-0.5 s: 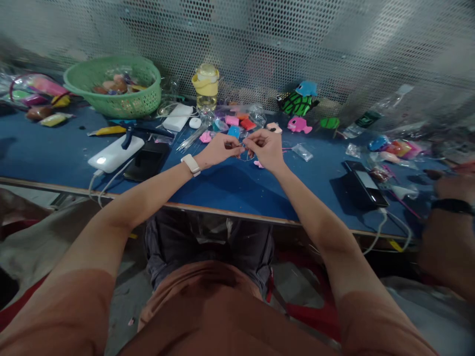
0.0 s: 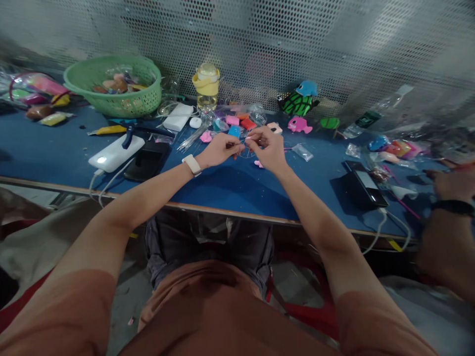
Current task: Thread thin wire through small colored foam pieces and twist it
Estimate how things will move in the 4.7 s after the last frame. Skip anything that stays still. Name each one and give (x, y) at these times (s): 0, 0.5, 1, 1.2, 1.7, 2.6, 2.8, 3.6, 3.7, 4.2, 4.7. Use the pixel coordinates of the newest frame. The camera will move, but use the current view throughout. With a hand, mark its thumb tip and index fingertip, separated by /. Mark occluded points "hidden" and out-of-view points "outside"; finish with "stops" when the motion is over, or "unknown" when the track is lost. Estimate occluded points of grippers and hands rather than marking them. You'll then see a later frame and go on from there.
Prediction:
left hand: (247, 147)/(238, 156) (247, 147)/(237, 154) (240, 146)/(236, 152) (239, 145)/(236, 149) (238, 147)/(237, 150) (241, 149)/(241, 151) (240, 146)/(238, 150) (239, 136)/(243, 134) (239, 137)/(243, 136) (245, 143)/(242, 148) (238, 145)/(239, 142)
right hand: (243, 140)/(246, 138) (241, 141)/(240, 140) (238, 144)/(239, 145) (237, 144)/(240, 143) (234, 152)/(240, 143) (240, 142)/(247, 148) (239, 142)/(244, 142) (241, 136)/(243, 142) (241, 137)/(243, 142) (244, 142)/(244, 145) (242, 142)/(242, 146)

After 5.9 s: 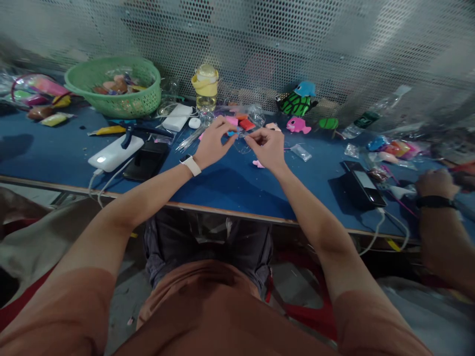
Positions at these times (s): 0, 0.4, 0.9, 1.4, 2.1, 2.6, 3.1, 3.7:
left hand: (237, 133)/(236, 135) (236, 137)/(239, 138) (238, 141)/(237, 143) (242, 147)/(235, 150) (234, 142)/(235, 144) (234, 144)/(235, 145) (234, 146)/(236, 146) (176, 149)/(175, 141)
right hand: (239, 135)/(246, 142) (237, 136)/(242, 143) (236, 139)/(241, 144) (239, 144)/(240, 147) (236, 142)/(240, 147) (238, 144)/(237, 148) stops

